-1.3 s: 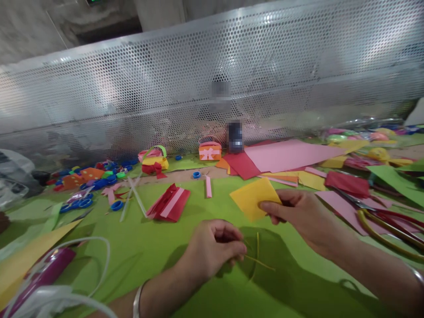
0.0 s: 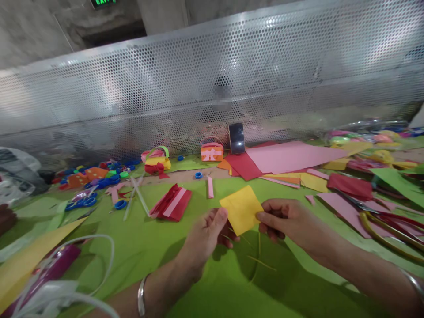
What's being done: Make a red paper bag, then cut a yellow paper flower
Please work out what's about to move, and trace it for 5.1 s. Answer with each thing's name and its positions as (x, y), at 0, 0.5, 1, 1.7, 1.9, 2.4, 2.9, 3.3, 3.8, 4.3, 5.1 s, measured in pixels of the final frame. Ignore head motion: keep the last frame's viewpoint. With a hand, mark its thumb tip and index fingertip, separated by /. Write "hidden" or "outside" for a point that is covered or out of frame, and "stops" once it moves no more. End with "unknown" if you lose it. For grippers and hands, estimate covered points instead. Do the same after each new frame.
folded yellow paper: (242, 209) (238, 208) (239, 209) (240, 211) (240, 211) (240, 213) (243, 212) (245, 215) (243, 216) (246, 212) (223, 213)
left hand: (229, 206)/(237, 221) (237, 225)/(234, 229) (241, 227)/(237, 230) (238, 227)/(235, 230) (240, 226)/(235, 230) (231, 212)/(234, 228) (238, 225)/(234, 215) (234, 225)/(234, 218) (234, 221)/(234, 223) (233, 224)/(235, 221) (240, 224)/(234, 222)
right hand: (253, 216)/(264, 227) (254, 211)/(253, 218) (255, 214)/(254, 219) (255, 217)/(256, 223) (255, 217)/(256, 223) (252, 217)/(263, 231) (252, 223)/(261, 235) (254, 218)/(256, 226) (252, 215)/(262, 228) (256, 208)/(253, 211) (349, 198)/(325, 189)

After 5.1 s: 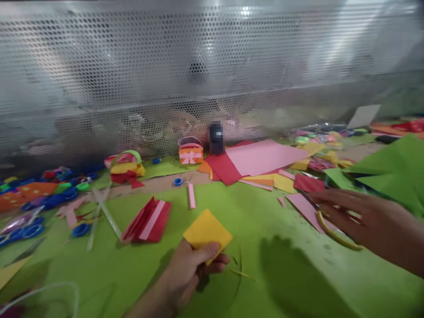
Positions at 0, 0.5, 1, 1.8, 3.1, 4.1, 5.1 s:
folded yellow paper: (207, 233) (207, 231) (206, 230) (221, 242) (215, 238) (203, 234) (203, 236)
scissors with yellow and red handles: (333, 226) hidden hidden (256, 234) (254, 237) (241, 257) (243, 259)
left hand: (225, 246)/(219, 241) (219, 240)/(216, 237) (218, 240)/(212, 234) (228, 259)/(216, 256) (229, 249)/(225, 247) (214, 236)/(217, 242) (217, 236)/(218, 244)

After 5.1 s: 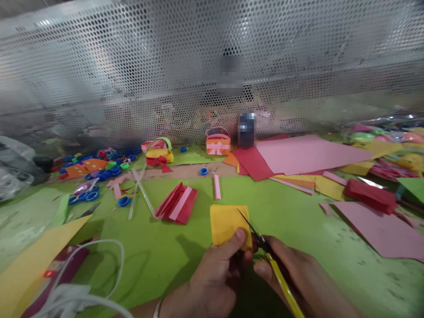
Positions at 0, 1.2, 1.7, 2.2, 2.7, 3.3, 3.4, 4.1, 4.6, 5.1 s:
folded yellow paper: (229, 225) (230, 225) (234, 227) (237, 231) (239, 232) (244, 238) (254, 251) (251, 225) (255, 223) (249, 239)
scissors with yellow and red handles: (270, 257) (278, 253) (281, 253) (282, 252) (282, 254) (295, 243) (303, 230) (310, 232) (313, 235) (306, 247)
left hand: (245, 229)/(245, 236) (245, 228)/(244, 236) (253, 234)/(250, 243) (256, 239)/(251, 243) (260, 243)/(254, 243) (267, 258)/(261, 257) (271, 277)/(267, 268) (237, 230)/(248, 225) (227, 221)/(227, 197) (266, 262)/(263, 262)
right hand: (256, 259)/(253, 260) (267, 252)/(266, 247) (273, 251)/(265, 243) (271, 252)/(266, 240) (274, 253)/(267, 244) (273, 240)/(276, 240) (275, 231)/(274, 225) (276, 233)/(272, 221) (276, 233)/(276, 216) (274, 241)/(272, 227)

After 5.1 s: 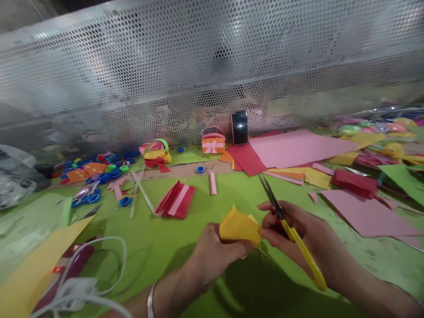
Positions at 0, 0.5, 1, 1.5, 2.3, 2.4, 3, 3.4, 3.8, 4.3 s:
folded yellow paper: (240, 227) (219, 217) (225, 223) (225, 223) (225, 224) (225, 224) (226, 224) (226, 224) (226, 224) (233, 223)
scissors with yellow and red handles: (289, 230) (262, 243) (261, 247) (261, 247) (262, 247) (262, 247) (261, 247) (261, 247) (267, 244) (302, 201)
left hand: (255, 246)/(252, 246) (233, 218)/(230, 219) (241, 224)/(238, 229) (242, 224)/(238, 230) (241, 223)/(238, 231) (241, 223)/(238, 231) (242, 224)/(239, 231) (241, 224)/(239, 231) (243, 225)/(238, 224) (245, 234)/(243, 222)
right hand: (261, 226)/(260, 215) (254, 253)/(248, 235) (248, 254)/(241, 242) (249, 253)/(243, 244) (249, 254)/(244, 246) (249, 254)/(244, 246) (250, 253)/(243, 246) (248, 253)/(243, 246) (256, 255)/(256, 249) (309, 198)/(295, 191)

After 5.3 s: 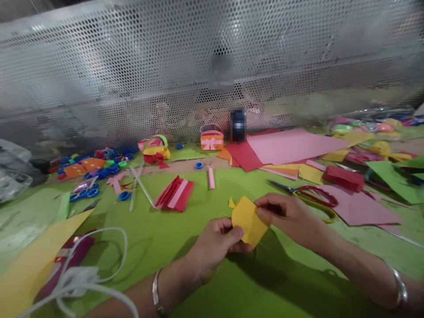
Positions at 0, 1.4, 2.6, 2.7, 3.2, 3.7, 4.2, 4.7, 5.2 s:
folded yellow paper: (250, 221) (248, 212) (243, 212) (243, 213) (240, 210) (241, 211) (247, 212) (250, 224) (235, 221)
left hand: (252, 229)/(249, 231) (239, 213)/(254, 219) (218, 202)/(230, 203) (226, 207)/(232, 205) (232, 211)/(231, 207) (232, 212)/(232, 208) (248, 247)/(252, 224) (251, 230)/(248, 232) (250, 233)/(247, 233)
right hand: (258, 209)/(253, 211) (257, 208)/(254, 209) (279, 213)/(263, 225) (277, 213)/(262, 227) (283, 217)/(277, 235) (277, 209)/(261, 206) (259, 209)/(265, 218) (255, 216)/(263, 226) (278, 193)/(269, 192)

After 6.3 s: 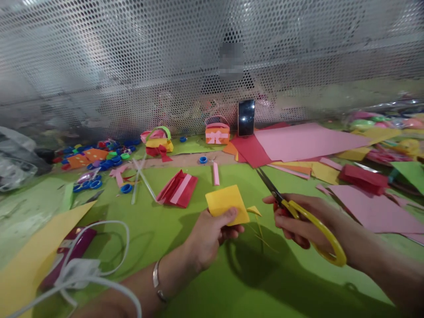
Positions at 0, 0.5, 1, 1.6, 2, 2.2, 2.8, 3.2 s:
folded yellow paper: (227, 205) (231, 205) (245, 216) (248, 222) (248, 218) (243, 218) (224, 203) (231, 210)
scissors with yellow and red handles: (295, 210) (292, 212) (288, 221) (287, 217) (288, 216) (289, 218) (275, 232) (272, 236)
left hand: (238, 210)/(239, 211) (229, 203)/(235, 209) (229, 198)/(251, 221) (247, 214)/(246, 225) (258, 224)/(252, 231) (263, 231)/(253, 230) (242, 210)/(236, 208) (251, 216)/(244, 212)
right hand: (273, 217)/(263, 201) (268, 219)/(261, 207) (260, 227)/(260, 218) (260, 220)/(259, 207) (260, 218)/(260, 205) (261, 220)/(260, 207) (263, 237)/(255, 225) (257, 243)/(249, 229)

